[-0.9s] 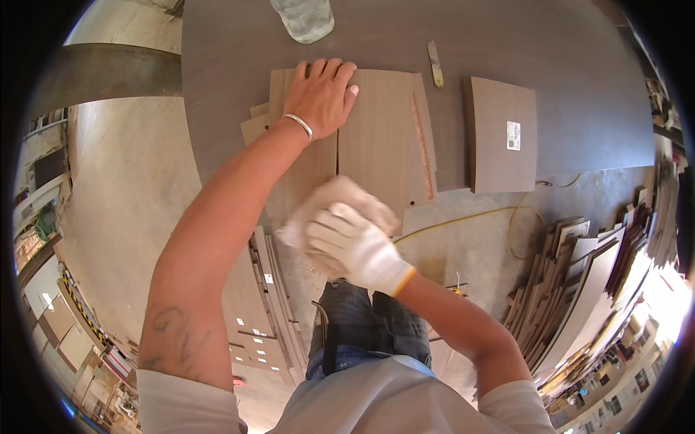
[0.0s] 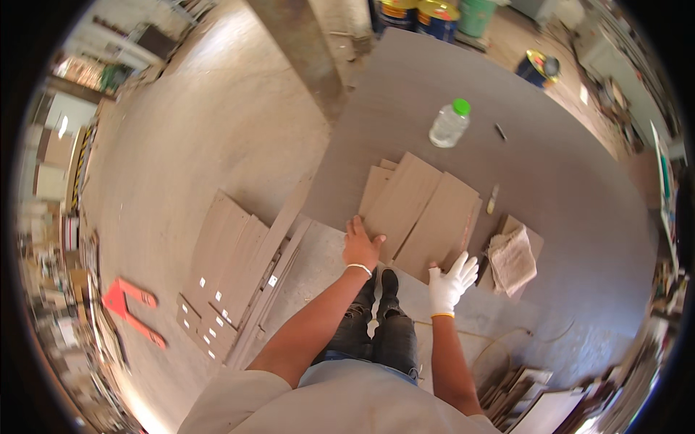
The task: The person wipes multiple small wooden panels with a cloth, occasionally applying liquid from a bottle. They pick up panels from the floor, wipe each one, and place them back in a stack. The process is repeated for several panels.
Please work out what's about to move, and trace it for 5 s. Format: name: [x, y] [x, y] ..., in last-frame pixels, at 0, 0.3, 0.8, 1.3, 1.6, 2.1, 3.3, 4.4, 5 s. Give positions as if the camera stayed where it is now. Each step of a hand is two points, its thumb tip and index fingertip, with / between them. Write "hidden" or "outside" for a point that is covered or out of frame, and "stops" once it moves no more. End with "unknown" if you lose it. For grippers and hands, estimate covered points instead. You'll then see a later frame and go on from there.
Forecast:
narrow wooden panel: [402, 204] [383, 225] [338, 267] [231, 298] [230, 305] [234, 303] [230, 308] hidden hidden
narrow wooden panel: [440, 226] [445, 228] [457, 214] [259, 224] [233, 264] [241, 278] [233, 291] hidden hidden
left hand: [386, 238]/[355, 218] [374, 261]/[354, 255] [351, 297]/[356, 277] [255, 314]/[242, 310] [252, 317]/[237, 312] [254, 307]/[241, 311] [254, 310]/[240, 306] [353, 321]/[356, 320] [396, 302]/[396, 300]
right hand: [433, 266]/[468, 252] [444, 273]/[478, 268] [458, 238]/[452, 239] [266, 246]/[270, 242] [240, 279]/[242, 271] [258, 300]/[245, 282] [247, 308]/[242, 292] [402, 342]/[404, 334] [482, 263]/[507, 243]

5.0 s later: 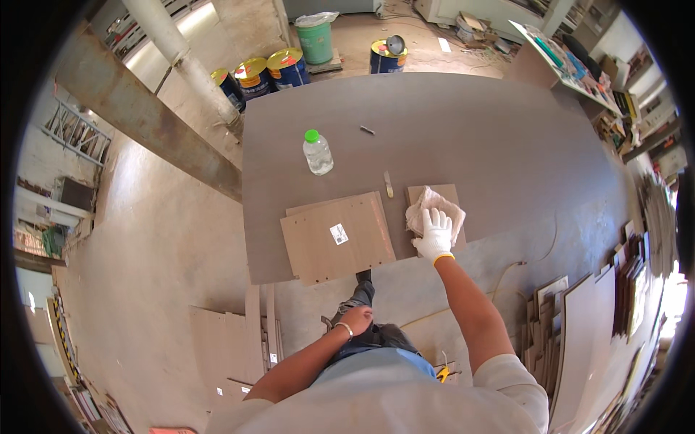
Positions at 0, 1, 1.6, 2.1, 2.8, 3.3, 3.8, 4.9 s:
pinkish wiping cloth: [434, 213] [452, 194] [382, 240] [293, 237] [351, 205] [370, 207] [346, 322] [381, 265]
left hand: [371, 314]/[371, 312] [334, 258]/[310, 252] [336, 247]/[317, 234] [370, 262]/[369, 243] [367, 261]/[363, 237] [360, 264]/[358, 242] [369, 253]/[349, 228] [331, 254]/[337, 212]
right hand: [418, 239]/[426, 211] [464, 191]/[443, 191] [380, 257]/[374, 241] [296, 256]/[286, 251] [344, 219]/[338, 213] [364, 219]/[356, 207] [350, 319]/[340, 309] [385, 289]/[373, 274]

